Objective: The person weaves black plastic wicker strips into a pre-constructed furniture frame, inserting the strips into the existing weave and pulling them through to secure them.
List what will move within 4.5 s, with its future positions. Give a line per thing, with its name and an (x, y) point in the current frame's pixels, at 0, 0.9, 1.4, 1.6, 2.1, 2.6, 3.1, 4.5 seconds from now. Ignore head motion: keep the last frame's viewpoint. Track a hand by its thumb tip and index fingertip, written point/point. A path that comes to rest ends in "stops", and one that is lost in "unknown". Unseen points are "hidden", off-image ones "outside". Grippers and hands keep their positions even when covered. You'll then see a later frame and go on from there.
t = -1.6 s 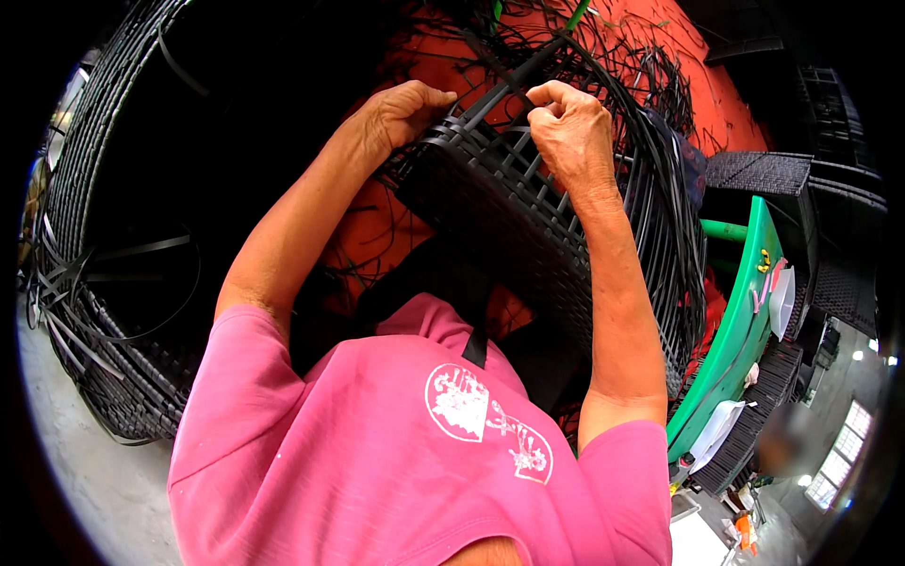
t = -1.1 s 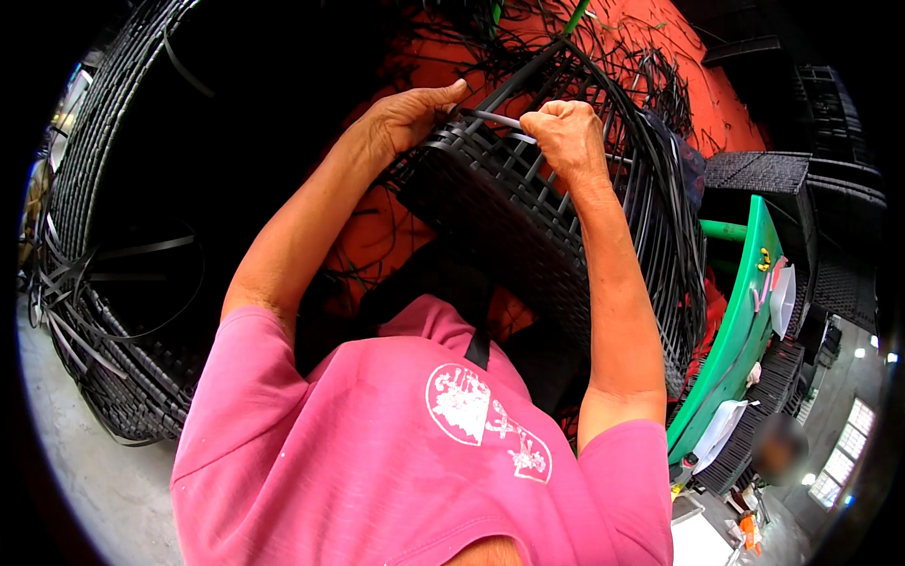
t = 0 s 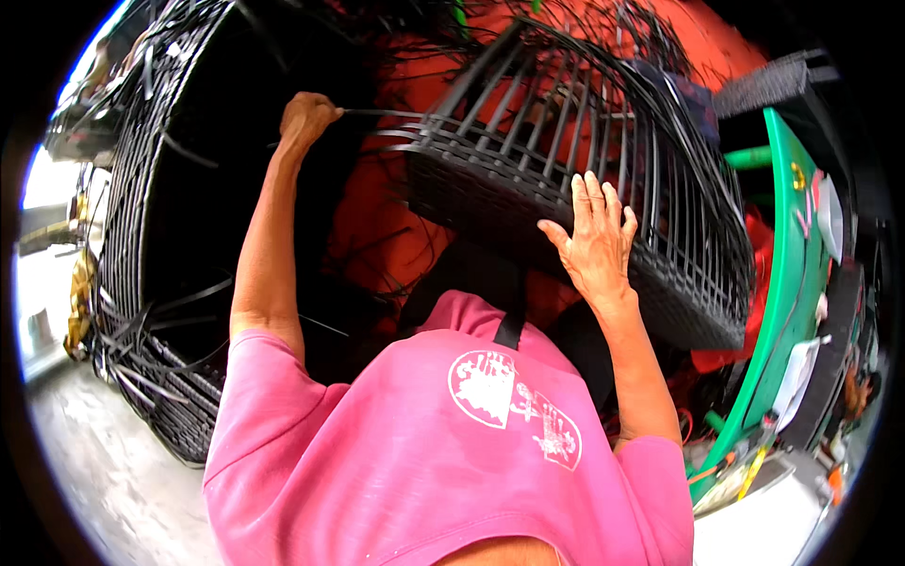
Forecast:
black wicker furniture frame: (573, 184) (618, 211) (603, 198) (595, 196) (627, 204) (615, 214) (601, 197) (632, 224)
black plastic wicker strip: (379, 112) (614, 223) (611, 221) (591, 212) hidden hidden hidden hidden
left hand: (336, 113)/(334, 116) (388, 108)/(386, 113) (328, 96)/(332, 76) (332, 100)/(332, 82) (617, 259)/(648, 210) (551, 235)/(580, 199) (487, 183)/(490, 137) (710, 259)/(717, 256)
right hand: (537, 220)/(572, 175) (724, 303)/(728, 296) (735, 309)/(741, 304) (730, 303)/(735, 298) (681, 307)/(722, 283) (660, 309)/(703, 298) (630, 280)/(663, 261) (702, 331)/(712, 325)

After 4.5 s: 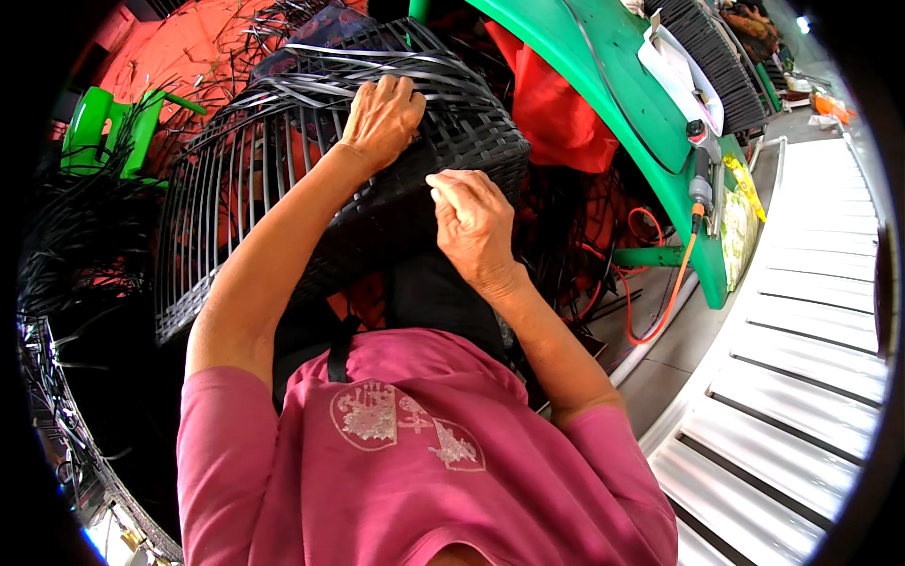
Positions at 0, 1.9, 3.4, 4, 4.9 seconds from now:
black wicker furniture frame: (332, 184) (331, 177) (313, 188) (313, 188) (325, 187)
black plastic wicker strip: hidden (289, 213) (525, 185) (447, 223) (450, 107)
left hand: (409, 118)/(411, 107) (282, 222)/(273, 229) (439, 302)/(433, 307) (437, 281)/(434, 283) (436, 122)/(434, 114)
right hand: (445, 186)/(439, 171) (311, 211)/(319, 211) (595, 218)/(590, 207) (472, 287)/(469, 278) (460, 93)/(460, 87)

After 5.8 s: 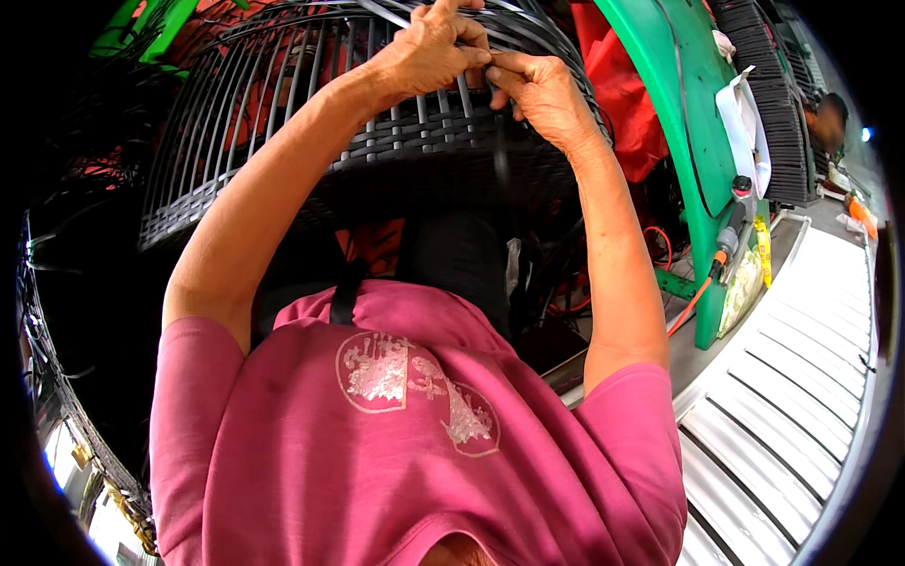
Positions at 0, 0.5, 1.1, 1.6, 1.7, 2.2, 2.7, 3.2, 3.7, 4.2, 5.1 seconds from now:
black wicker furniture frame: (368, 113) (368, 111) (365, 112) (349, 116) (345, 114) (346, 114) (347, 114) (351, 120) (347, 126) (335, 110) (334, 116)
black plastic wicker strip: (499, 120) (451, 97) (417, 101) (383, 74) (372, 68) (357, 100) (337, 110) (333, 112) (321, 108) (305, 124) (262, 115)
left hand: (479, 51)/(472, 48) (433, 107)/(438, 98) (378, 109)/(387, 98) (383, 60)/(380, 57) (351, 63)/(348, 62) (342, 107)/(345, 98) (313, 122)/(317, 106) (321, 108)/(315, 111) (305, 125)/(304, 116) (284, 133)/(290, 118) (237, 138)/(246, 131)
right hand: (489, 74)/(482, 69) (463, 102)/(458, 99) (429, 90)/(432, 89) (381, 80)/(375, 81) (379, 83)/(381, 84) (360, 97)/(362, 90) (344, 100)/(348, 103) (342, 111)/(336, 108) (330, 102)/(328, 98) (318, 109)/(318, 112) (259, 108)/(259, 115)

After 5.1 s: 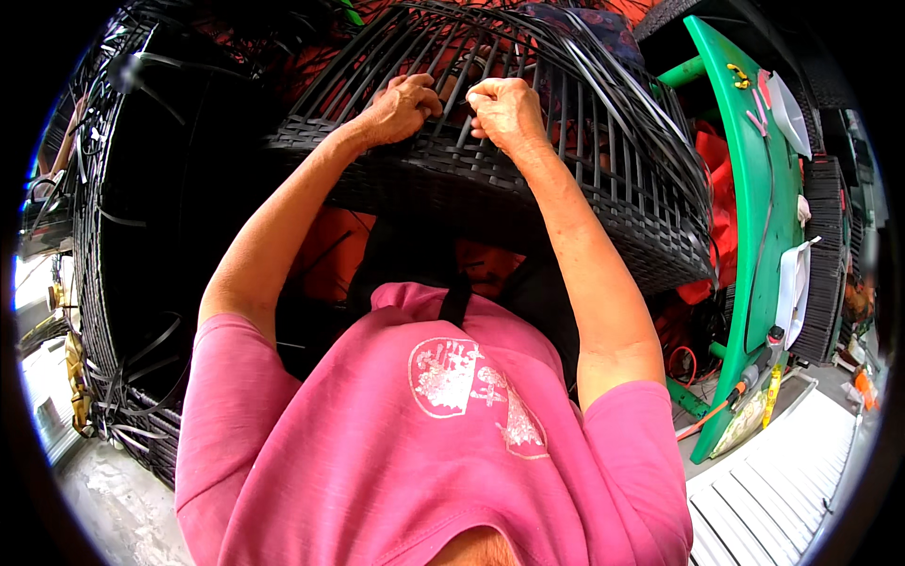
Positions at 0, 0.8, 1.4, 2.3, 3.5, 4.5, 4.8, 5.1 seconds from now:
black wicker furniture frame: (509, 141) (489, 127) (495, 133) (493, 134) (486, 136) (477, 126) (477, 125) (468, 131)
black plastic wicker strip: (464, 105) (459, 125) (439, 118) (401, 85) (350, 103) (319, 90) stops
left hand: (424, 108)/(434, 107) (449, 133)/(454, 123) (398, 117)/(405, 109) (396, 77)/(391, 81) (337, 111)/(349, 101) (310, 92)/(308, 90) (306, 91)/(314, 89) (312, 94)/(316, 93)
right hand: (474, 99)/(468, 104) (460, 121)/(460, 119) (444, 112)/(446, 109) (401, 92)/(401, 92) (347, 106)/(353, 103) (323, 93)/(322, 89) (315, 82)/(315, 81) (326, 89)/(334, 98)

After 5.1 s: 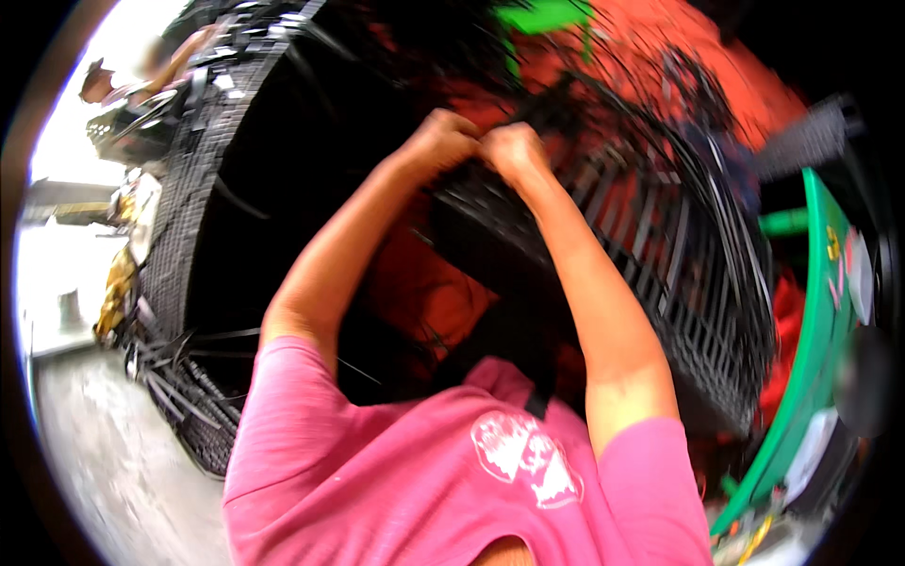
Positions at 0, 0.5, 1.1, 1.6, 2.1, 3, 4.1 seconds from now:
black wicker furniture frame: (608, 248) (606, 247) (667, 301) (682, 308) (683, 326) (679, 315) (646, 280)
black plastic wicker strip: (481, 140) (446, 125) (574, 247) (678, 329) (745, 392) (731, 364) hidden
left hand: (479, 150)/(480, 149) (404, 82)/(396, 83) (442, 135)/(436, 141) (665, 305)/(675, 302) (743, 375)/(747, 366) (718, 345)/(723, 342) (653, 375)/(683, 356)
right hand: (488, 146)/(491, 157) (521, 215)/(535, 182) (638, 344)/(668, 326) (746, 404)/(748, 397) (755, 402)/(758, 394) (741, 377)/(739, 375) (688, 391)/(718, 369)

